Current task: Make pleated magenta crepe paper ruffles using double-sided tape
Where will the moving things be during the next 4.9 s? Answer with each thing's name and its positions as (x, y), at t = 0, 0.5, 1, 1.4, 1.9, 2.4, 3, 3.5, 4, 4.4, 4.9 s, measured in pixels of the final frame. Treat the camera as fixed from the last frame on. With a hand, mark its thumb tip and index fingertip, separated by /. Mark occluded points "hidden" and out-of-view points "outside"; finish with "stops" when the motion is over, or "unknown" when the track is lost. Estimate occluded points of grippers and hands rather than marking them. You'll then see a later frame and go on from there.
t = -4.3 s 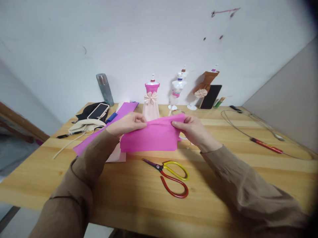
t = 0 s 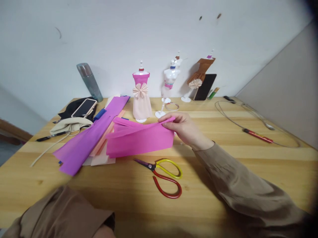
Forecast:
magenta crepe paper sheet: (141, 140) (144, 133) (142, 132) (141, 131) (142, 131) (141, 127) (141, 127) (132, 153) (127, 161) (138, 136) (141, 131)
right hand: (161, 125)/(159, 122) (168, 119)/(168, 117) (169, 118)/(168, 117) (178, 107)/(169, 107) (167, 116)/(169, 117) (172, 110)/(175, 113) (169, 112)/(172, 115) (169, 164)/(167, 166) (152, 165)/(153, 168) (160, 120)/(164, 122) (166, 116)/(170, 116)

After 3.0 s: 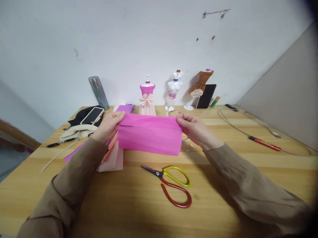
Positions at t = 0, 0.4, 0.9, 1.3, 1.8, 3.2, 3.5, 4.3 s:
magenta crepe paper sheet: (150, 134) (142, 158) (136, 167) (146, 142) (149, 137) stops
left hand: (130, 114)/(128, 121) (107, 157)/(125, 146) (133, 134)/(136, 132) (133, 135)/(135, 128) (129, 126)/(127, 124) (124, 113)/(125, 122) (128, 121)/(125, 125) (127, 124)/(126, 124)
right hand: (175, 119)/(178, 122) (178, 170)/(177, 172) (161, 170)/(163, 174) (168, 127)/(171, 129) (173, 123)/(176, 124) (175, 121)/(178, 127) stops

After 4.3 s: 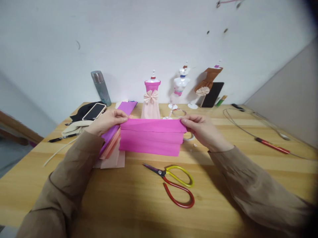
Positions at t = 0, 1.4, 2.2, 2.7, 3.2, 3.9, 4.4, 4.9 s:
magenta crepe paper sheet: (152, 136) (152, 133) (150, 134) (151, 135) (151, 135) (153, 137) (155, 139) (157, 141)
left hand: (130, 121)/(128, 121) (128, 115)/(124, 120) (126, 115)/(122, 119) (127, 116)/(124, 117) (129, 121)/(125, 119) (142, 128)/(132, 125) (143, 133)/(147, 124) (154, 137)/(145, 134)
right hand: (180, 120)/(181, 125) (181, 118)/(181, 121) (179, 120)/(180, 123) (178, 122)/(179, 124) (179, 123)/(179, 123) (172, 130)/(180, 130) (167, 132)/(172, 131) (166, 135)/(169, 134)

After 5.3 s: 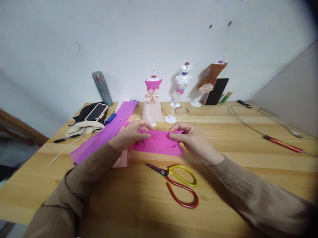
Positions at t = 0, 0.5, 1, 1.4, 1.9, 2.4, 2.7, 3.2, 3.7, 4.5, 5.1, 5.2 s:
magenta crepe paper sheet: (159, 143) (161, 146) (161, 145) (157, 140) (158, 142) (158, 149) (153, 149) (155, 150) (155, 145) (156, 146) (152, 147) (151, 147)
left hand: (153, 138)/(151, 132) (159, 138)/(152, 138) (158, 135)/(151, 137) (153, 126)/(145, 132) (153, 130)/(147, 134) (155, 145)/(154, 144) (141, 135)/(138, 137) (139, 125)/(130, 130) (139, 121)/(134, 128) (139, 121)/(137, 125) (141, 125)/(137, 128) (139, 124)/(134, 125)
right hand: (167, 135)/(170, 134) (164, 139)/(167, 138) (166, 134)/(170, 136) (170, 131)/(174, 133) (174, 130)/(171, 121) (163, 140)/(160, 143) (162, 145)/(160, 150) (162, 146)/(165, 149) (165, 138)/(168, 142) (166, 136)/(170, 141) (168, 152)/(167, 159) (168, 148)/(166, 153)

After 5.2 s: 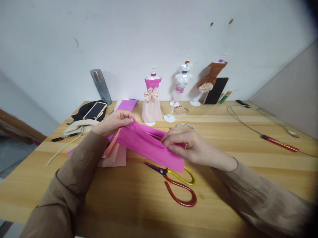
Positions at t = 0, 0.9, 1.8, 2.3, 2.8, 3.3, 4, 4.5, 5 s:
magenta crepe paper sheet: (150, 145) (160, 138) (155, 144) (150, 141) stops
red and yellow handled scissors: (172, 179) (172, 179) (172, 179) (172, 179) (203, 200) (219, 161) (212, 172) (209, 174) (208, 172)
left hand: (138, 122)/(133, 124) (156, 132)/(156, 150) (156, 144)/(154, 157) (159, 148)/(153, 156) (158, 147)/(153, 154) (155, 147)/(154, 152) (155, 152)/(156, 156) stops
right hand: (167, 146)/(165, 152) (167, 133)/(169, 132) (161, 145)/(162, 144) (180, 166)/(185, 171) (220, 199)/(198, 189) (214, 162)/(198, 147) (210, 171)/(194, 155) (206, 172)/(193, 158) (207, 171)/(192, 157)

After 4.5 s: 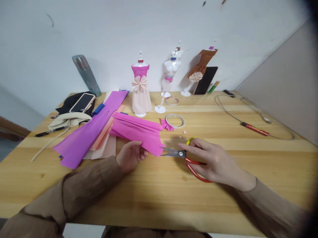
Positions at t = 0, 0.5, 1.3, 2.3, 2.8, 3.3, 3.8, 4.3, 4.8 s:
red and yellow handled scissors: (191, 159) (190, 157) (189, 157) (186, 157) (185, 159) (185, 157) (186, 154) (187, 154) (187, 159)
left hand: (143, 143)/(144, 147) (144, 143)/(144, 147) (143, 143)/(146, 147) (143, 142)/(147, 147) (143, 141)/(147, 146) (145, 142)/(148, 147) (147, 144)/(149, 149) (149, 143)/(148, 148) (150, 143)/(146, 149)
right hand: (189, 157)/(177, 146) (189, 156)/(177, 145) (187, 157)/(178, 144) (184, 158)/(178, 144) (183, 161)/(177, 145) (183, 160)/(179, 143) (184, 155)/(181, 140) (186, 155)/(182, 139) (187, 158)/(181, 142)

